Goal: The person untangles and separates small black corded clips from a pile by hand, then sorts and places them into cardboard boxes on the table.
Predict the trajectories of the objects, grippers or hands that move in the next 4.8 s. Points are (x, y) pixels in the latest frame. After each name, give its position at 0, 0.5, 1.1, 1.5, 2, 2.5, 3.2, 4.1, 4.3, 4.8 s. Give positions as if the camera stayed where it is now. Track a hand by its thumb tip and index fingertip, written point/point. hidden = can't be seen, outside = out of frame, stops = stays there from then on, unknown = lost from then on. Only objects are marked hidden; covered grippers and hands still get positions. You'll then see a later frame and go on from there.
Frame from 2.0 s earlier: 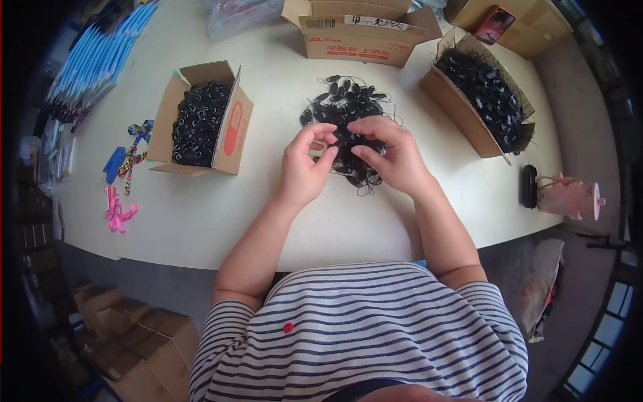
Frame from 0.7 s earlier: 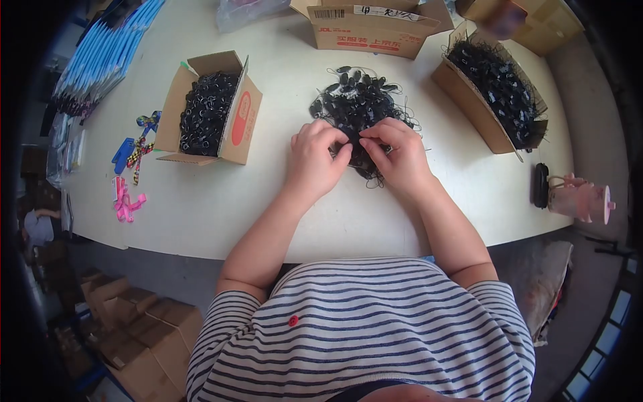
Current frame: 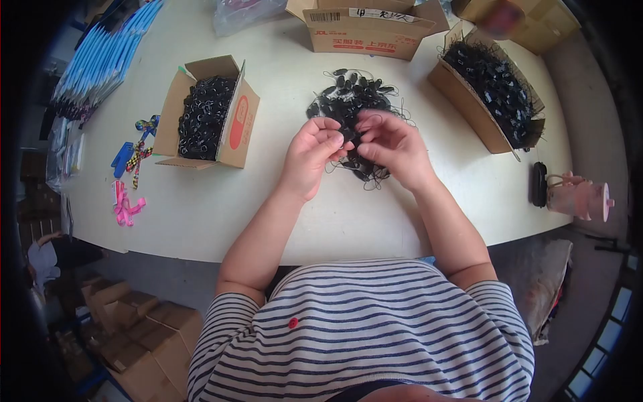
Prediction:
black corded clip: (348, 136) (360, 145) (360, 148) (359, 150) (392, 118) (393, 134) hidden hidden hidden hidden
black corded clip: hidden hidden hidden hidden hidden (324, 154) (353, 142) (358, 143) (358, 144) (360, 148)
left hand: (338, 137)/(339, 127) (351, 145)/(357, 141) (348, 145)/(352, 146) (346, 147)/(352, 147) (300, 123)/(309, 120) (319, 155)/(317, 147) (343, 142)/(350, 140) (350, 144)/(357, 148) stops
right hand: (361, 147)/(360, 114) (359, 149)/(359, 139) (360, 156)/(360, 140) (361, 154)/(359, 144) (400, 117)/(395, 108) (404, 111)/(390, 118) (361, 141)/(360, 141) (362, 149)/(359, 138) (361, 148)/(360, 140) (363, 154)/(361, 144)

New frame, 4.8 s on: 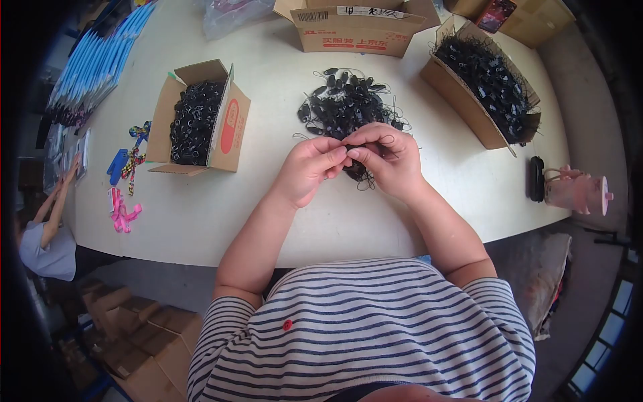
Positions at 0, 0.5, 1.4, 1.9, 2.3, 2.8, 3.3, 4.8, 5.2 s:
black corded clip: (351, 148) (381, 123) hidden hidden hidden hidden hidden hidden hidden
black corded clip: hidden hidden (330, 149) (347, 144) (349, 141) (349, 142) (352, 147) (401, 111) hidden
bunch of black corded clip pieces: hidden (412, 128) (393, 139) (381, 157) (380, 146) (381, 144) (382, 148) (416, 128) (402, 131)
left hand: (341, 148)/(348, 149) (318, 138)/(326, 139) (326, 156)/(323, 147) (337, 152)/(337, 139) (339, 142)/(344, 145) (338, 142)/(345, 150) (341, 147)/(344, 149) (311, 132)/(315, 143) (308, 125)/(316, 131)
right hand: (354, 154)/(351, 144) (384, 126)/(388, 116) (382, 114)/(374, 122) (356, 140)/(358, 145) (350, 149)/(351, 142) (350, 150)/(349, 138) (352, 155)/(350, 141) (406, 113)/(404, 108) (408, 100)/(394, 106)

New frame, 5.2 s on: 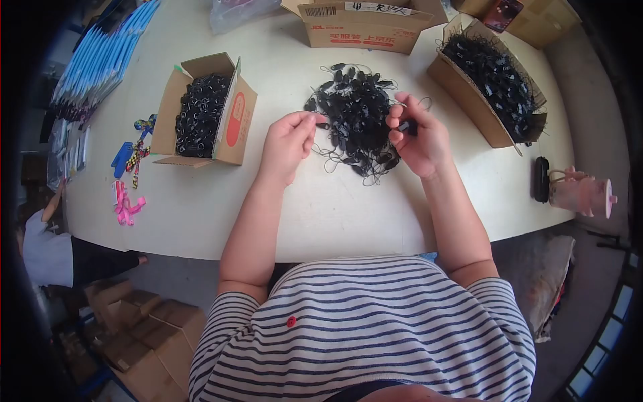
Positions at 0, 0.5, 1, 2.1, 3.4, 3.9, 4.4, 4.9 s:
black corded clip: hidden (333, 152) (351, 145) (353, 140) (353, 147) stops
bunch of black corded clip pieces: (408, 127) (402, 138) (377, 150) (388, 140) (391, 155) stops
left hand: (314, 119)/(321, 125) (331, 150)/(325, 148) (344, 144)/(341, 143) (349, 144)/(351, 142) (347, 145)/(348, 149) stops
right hand: (414, 96)/(401, 101) (388, 110)/(382, 120) (354, 151)/(354, 142) (359, 142)/(359, 137) (360, 153)/(362, 148) (358, 151)/(358, 141) (357, 152)/(358, 138) (361, 151)/(362, 146)

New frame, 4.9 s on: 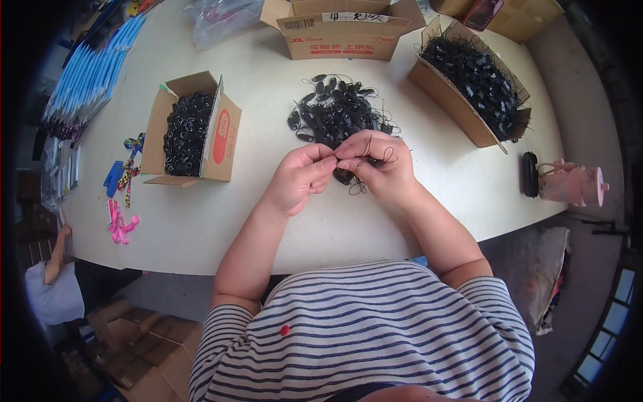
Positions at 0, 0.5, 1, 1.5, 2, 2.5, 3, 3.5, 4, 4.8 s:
black corded clip: (338, 159) (389, 113) hidden hidden hidden hidden hidden hidden hidden hidden
black corded clip: hidden hidden (304, 137) (302, 146) (333, 153) (337, 154) (336, 153) (326, 154) (340, 149) (342, 151)
bunch of black corded clip pieces: (373, 161) (402, 131) (395, 132) (387, 137) (361, 158) (365, 163) (364, 158) (382, 138) (372, 150) (372, 152)
left hand: (331, 157)/(334, 160) (302, 147)/(307, 156) (266, 121)/(277, 121) (307, 149)/(300, 140) (330, 151)/(334, 151) (337, 157)/(335, 150) (331, 154)/(333, 151) (320, 143)/(324, 153) (331, 151)/(337, 157) (329, 153)/(333, 157)
right hand: (343, 162)/(344, 157) (394, 115)/(388, 108) (396, 105)/(385, 109) (384, 109)/(371, 124) (337, 155)/(333, 154) (340, 148)/(347, 164) (338, 166)/(350, 175) (361, 141)/(354, 134) (340, 159)/(339, 145) (343, 160)/(342, 144)

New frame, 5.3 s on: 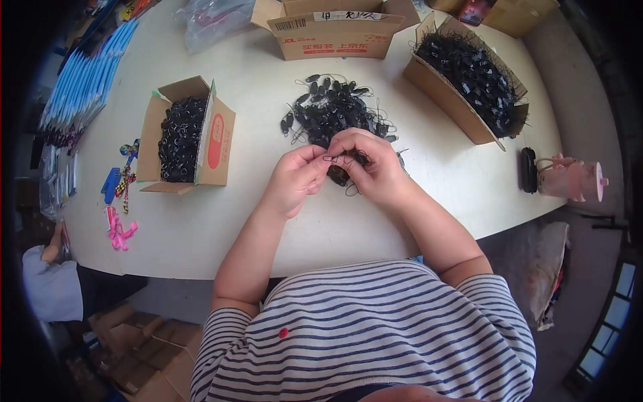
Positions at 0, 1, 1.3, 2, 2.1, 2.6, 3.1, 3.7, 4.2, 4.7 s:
bunch of black corded clip pieces: (360, 159) (395, 130) (383, 132) (383, 146) (383, 146) (367, 145) (361, 153) stops
bunch of black clip ends with rings: hidden (291, 162) (290, 164) hidden hidden hidden (298, 164) (306, 181) hidden hidden
left hand: (326, 159)/(331, 156) (284, 145)/(289, 158) (286, 140)/(299, 145) (317, 172)/(310, 166) (319, 169)/(310, 163) (321, 161)/(318, 151) (326, 153)/(320, 145) (321, 158)/(333, 154) (324, 158)/(330, 158) (326, 158)/(328, 163)
right hand: (339, 160)/(336, 152) (402, 102)/(392, 115) (392, 101)/(375, 103) (382, 104)/(387, 136) (381, 104)/(386, 136) (341, 143)/(336, 144) (337, 147)/(334, 150) (337, 155)/(333, 151) (336, 160)/(334, 147) (335, 161)/(334, 147)

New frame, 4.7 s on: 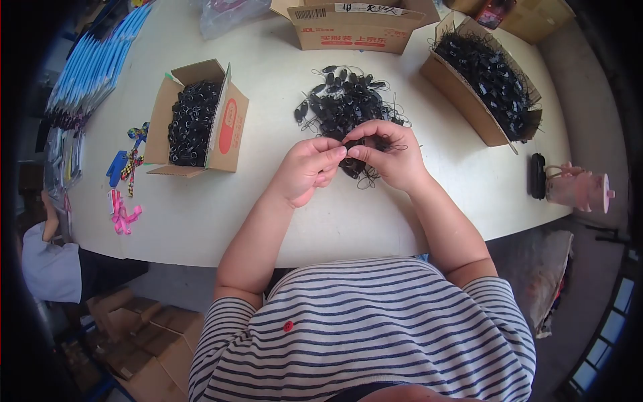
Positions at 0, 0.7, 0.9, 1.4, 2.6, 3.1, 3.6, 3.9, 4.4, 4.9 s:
black corded clip: (352, 145) (369, 127) hidden hidden hidden hidden hidden hidden hidden hidden
bunch of black corded clip pieces: (381, 143) (400, 130) (405, 130) (397, 136) (379, 145) (383, 140) (377, 144) (377, 148) (382, 153) (401, 128)
left hand: (341, 148)/(343, 153) (321, 141)/(332, 144) (308, 139)/(323, 149) (343, 152)/(345, 148) (338, 147)/(335, 141) (345, 149)/(346, 150) (339, 146)/(345, 152) (341, 146)/(346, 154) (340, 149)/(342, 155) (320, 138)/(334, 147)
right hand: (350, 152)/(350, 137) (372, 132)/(371, 117) (409, 102)/(398, 118) (395, 103)/(391, 121) (352, 144)/(348, 146) (355, 137)/(352, 140) (349, 149)/(346, 140) (348, 151)/(349, 144) (353, 152)/(355, 147) (411, 105)/(398, 114)

